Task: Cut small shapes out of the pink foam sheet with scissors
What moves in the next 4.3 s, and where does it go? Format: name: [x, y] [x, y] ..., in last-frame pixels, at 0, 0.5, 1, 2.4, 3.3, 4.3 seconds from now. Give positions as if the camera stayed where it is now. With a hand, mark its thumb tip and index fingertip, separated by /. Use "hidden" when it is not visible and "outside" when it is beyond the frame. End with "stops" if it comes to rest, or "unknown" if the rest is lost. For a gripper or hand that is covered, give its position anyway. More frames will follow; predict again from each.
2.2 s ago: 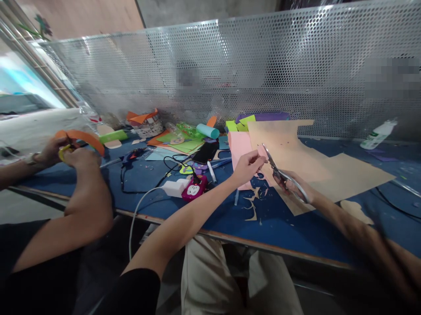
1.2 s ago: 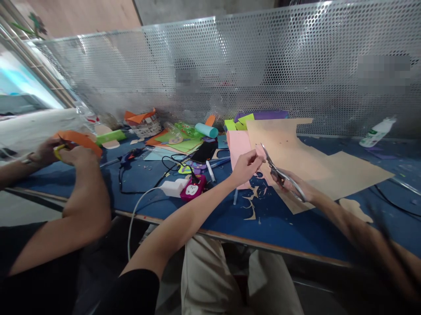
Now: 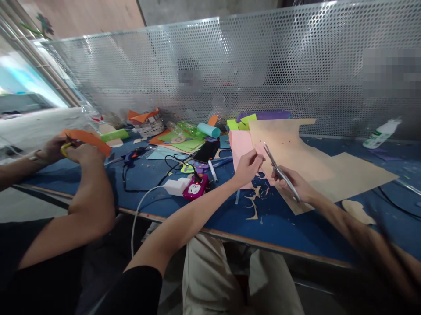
silver metal scissors: [277, 167] [319, 149] [306, 156] [308, 151] [293, 160] [277, 170]
small pink foam cutout: [261, 153] [272, 160] [277, 164] [277, 168] [275, 168] [261, 155]
left hand: [266, 153]/[262, 162] [269, 161]/[266, 168] [272, 167]/[268, 173] [266, 171]/[259, 177] [274, 163]/[269, 173] [266, 154]/[264, 162]
right hand: [278, 181]/[275, 180] [288, 163]/[294, 151] [280, 169]/[285, 161] [285, 165]/[291, 159] [278, 170]/[281, 165] [280, 184]/[274, 179]

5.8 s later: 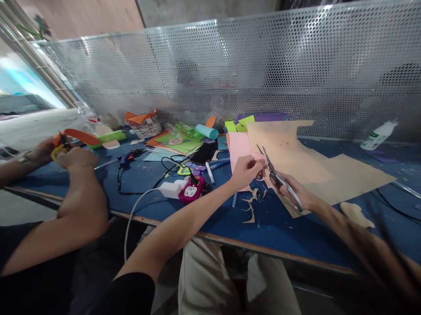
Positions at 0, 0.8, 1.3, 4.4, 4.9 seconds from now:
silver metal scissors: [272, 171] [282, 163] [273, 173] [281, 161] [279, 161]
small pink foam cutout: [261, 163] [260, 166] [260, 161] [275, 211] [275, 211]
left hand: [267, 160]/[264, 169] [264, 159]/[261, 172] [263, 161]/[262, 172] [258, 177]/[251, 170] [257, 174]/[258, 175]
right hand: [284, 189]/[278, 189] [284, 175]/[274, 175] [283, 186]/[272, 187] unknown

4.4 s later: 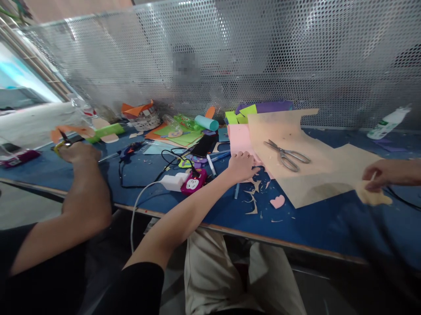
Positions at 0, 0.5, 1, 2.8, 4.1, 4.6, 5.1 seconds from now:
silver metal scissors: [283, 152] [282, 152] hidden [304, 180] [303, 180] [295, 160] [295, 150]
pink foam sheet: [240, 142] [240, 142] [241, 143] [243, 142] [250, 141] [252, 140] [262, 136]
left hand: [260, 169]/[252, 161] [259, 166]/[259, 166] [251, 162]/[255, 162] [246, 155]/[240, 151] [245, 145]/[253, 134] [257, 145]/[250, 125] [268, 154]/[261, 135]

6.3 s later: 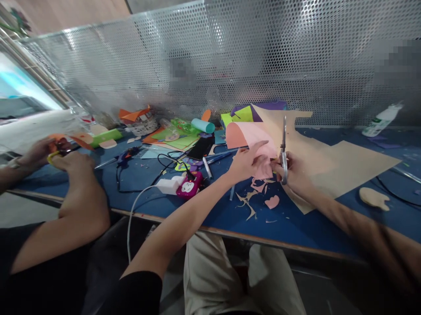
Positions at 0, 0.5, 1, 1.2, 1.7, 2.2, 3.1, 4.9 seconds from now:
silver metal scissors: [284, 151] [275, 155] [283, 154] [282, 154] [280, 155] [272, 159] [271, 158] [258, 134]
pink foam sheet: [254, 140] [251, 137] [251, 137] [251, 137] [254, 140] [251, 138] [242, 138] hidden
left hand: [263, 156]/[266, 143] [264, 156]/[267, 140] [266, 160]/[268, 144] [267, 159]/[269, 147] [261, 150]/[258, 139] [262, 149]/[250, 162] [240, 132]/[240, 135] unknown
right hand: [271, 164]/[279, 165] [265, 168]/[273, 168] [269, 166]/[276, 166] [270, 166]/[277, 167] [269, 167]/[276, 167] [263, 174]/[274, 169] [284, 162]/[271, 174] [267, 135]/[267, 144]

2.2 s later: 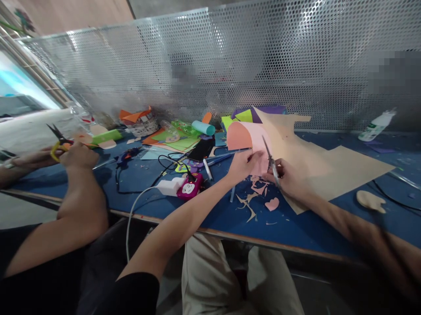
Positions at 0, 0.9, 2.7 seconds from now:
silver metal scissors: [272, 162] [272, 161] [259, 137]
pink foam sheet: [252, 141] [243, 141] hidden
left hand: [262, 151]/[251, 165] [242, 135]/[241, 138] unknown
right hand: [264, 176]/[274, 171] [284, 164]/[272, 177] [268, 138]/[268, 146]

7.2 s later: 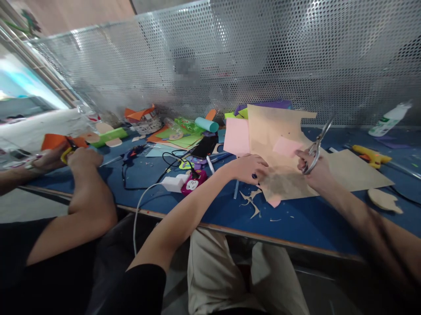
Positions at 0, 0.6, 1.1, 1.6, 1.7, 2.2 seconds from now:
silver metal scissors: [310, 146] [324, 145] [324, 146] [321, 146] stops
small pink foam cutout: [274, 201] [274, 201] [278, 200] [282, 208] [281, 206] [292, 193]
pink foam rectangle: [281, 155] [293, 145] [294, 144] [291, 145] stops
left hand: [254, 179]/[265, 175] [260, 201]/[257, 203] [281, 202]/[274, 196] [282, 206]/[278, 203] [284, 210]/[280, 199] [288, 198]/[280, 197]

